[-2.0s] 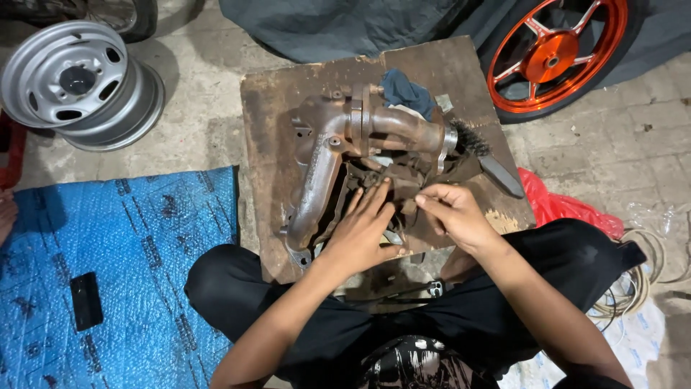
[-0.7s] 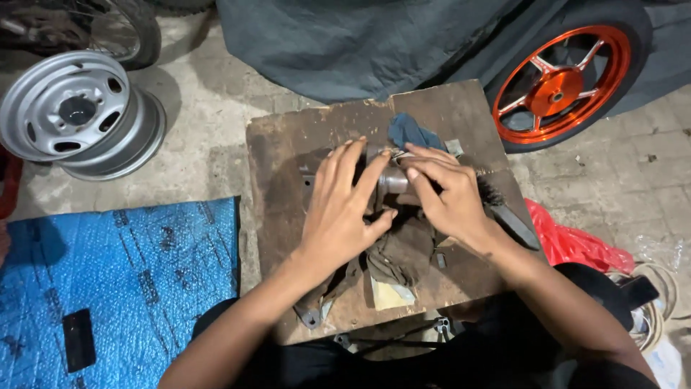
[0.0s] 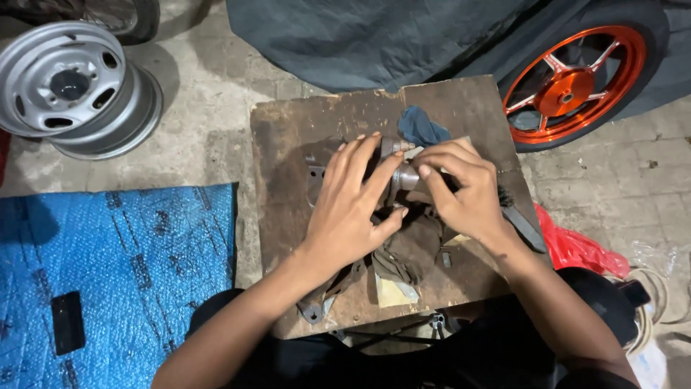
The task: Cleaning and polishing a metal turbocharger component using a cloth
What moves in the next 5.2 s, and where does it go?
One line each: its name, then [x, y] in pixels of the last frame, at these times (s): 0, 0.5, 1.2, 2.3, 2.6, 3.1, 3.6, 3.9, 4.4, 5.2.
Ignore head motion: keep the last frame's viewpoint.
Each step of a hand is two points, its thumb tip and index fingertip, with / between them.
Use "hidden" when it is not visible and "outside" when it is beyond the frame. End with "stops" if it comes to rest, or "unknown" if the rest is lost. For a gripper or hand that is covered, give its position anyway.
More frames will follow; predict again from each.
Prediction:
small brown sandpaper piece: [412, 159] [411, 158] hidden hidden [404, 143] [403, 145] [406, 147] [418, 158] [439, 169] [445, 182]
right hand: [420, 165]/[414, 166] [422, 163]/[416, 169] [427, 169]/[422, 176] [446, 137]/[437, 133] [412, 142]/[403, 139] [411, 148]/[408, 151] [412, 144]/[409, 145] [426, 159]/[420, 159] [443, 169]/[438, 170] [446, 186]/[441, 186]

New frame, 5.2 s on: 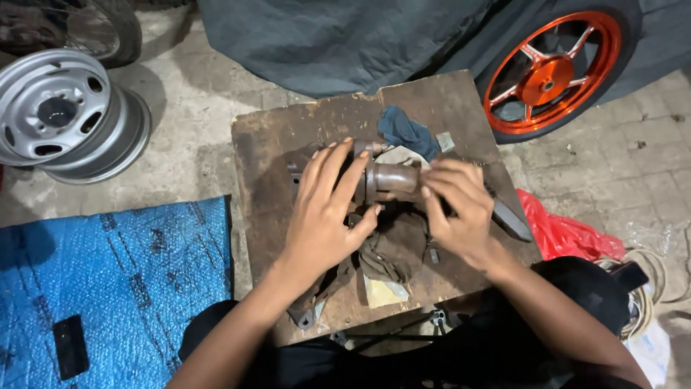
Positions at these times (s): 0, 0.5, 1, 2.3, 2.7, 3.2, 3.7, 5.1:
small brown sandpaper piece: [422, 179] [418, 171] [414, 170] [451, 157] [432, 167] [425, 173] [425, 173] [386, 172]
right hand: [423, 184]/[419, 184] [420, 175]/[414, 178] [419, 177]/[411, 176] [457, 154]/[453, 155] [436, 168]/[432, 168] [430, 171]/[424, 174] [431, 173]/[425, 174] [390, 175]/[385, 176]

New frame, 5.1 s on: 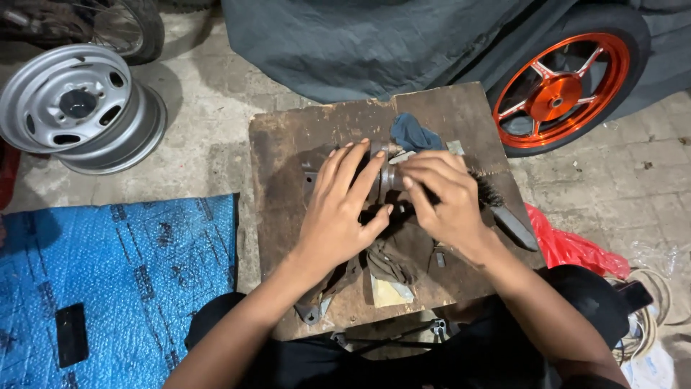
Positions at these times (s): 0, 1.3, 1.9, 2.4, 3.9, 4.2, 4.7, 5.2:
right hand: [404, 177]/[399, 178] [396, 175]/[394, 174] [394, 187]/[400, 170] [394, 196]/[400, 165] [406, 187]/[405, 169] stops

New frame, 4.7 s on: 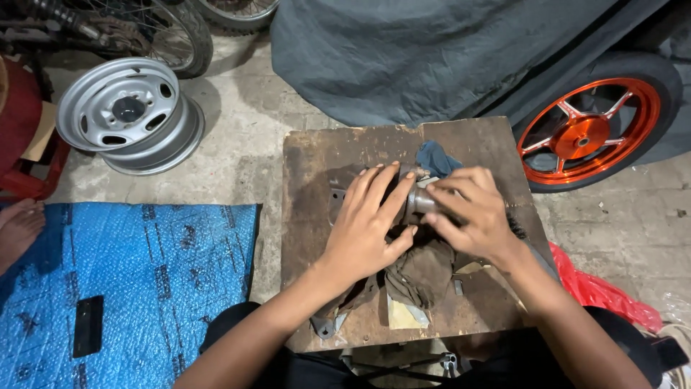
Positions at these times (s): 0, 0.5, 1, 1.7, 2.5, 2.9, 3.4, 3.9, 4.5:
right hand: [430, 212]/[429, 195] [427, 212]/[430, 194] [429, 212]/[427, 193] [431, 206]/[426, 201] [433, 205]/[428, 199] [435, 202]/[431, 196] [430, 197]/[424, 194] [434, 202]/[427, 200] [436, 201]/[428, 194]

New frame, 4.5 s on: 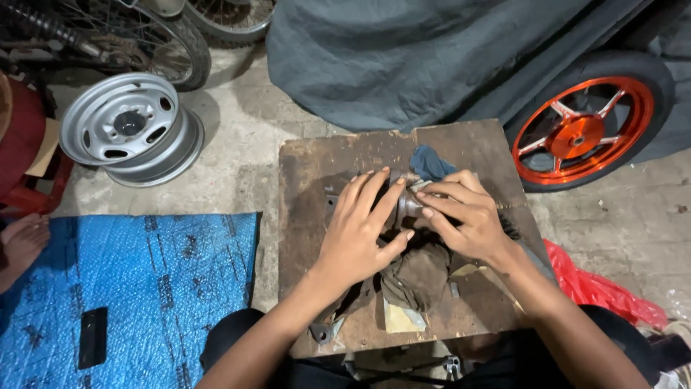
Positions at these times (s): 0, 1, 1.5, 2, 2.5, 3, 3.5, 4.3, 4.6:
small brown sandpaper piece: [418, 199] [421, 194] [421, 197] [419, 198] [421, 197] [422, 196] [422, 198] [412, 211] [413, 209]
right hand: [426, 205]/[418, 198] [426, 198]/[419, 193] [428, 200]/[422, 192] [423, 204]/[419, 196] [426, 202]/[421, 196] [431, 200]/[422, 194] [428, 208]/[423, 196] [412, 221]/[409, 218] [409, 227]/[411, 213]

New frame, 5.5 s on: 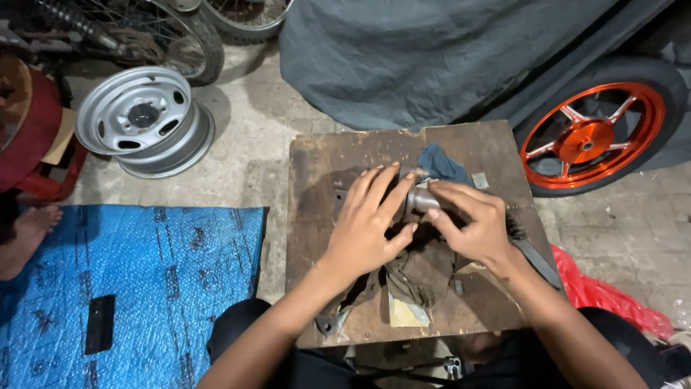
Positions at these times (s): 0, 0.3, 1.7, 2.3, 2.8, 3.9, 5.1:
small brown sandpaper piece: hidden hidden hidden hidden [419, 202] [430, 192] [430, 189]
right hand: [429, 207]/[430, 193] [431, 225]/[434, 203] [421, 226]/[426, 201] [414, 231]/[419, 210] [411, 228]/[417, 207] [435, 195]/[432, 188] [435, 194]/[427, 188]

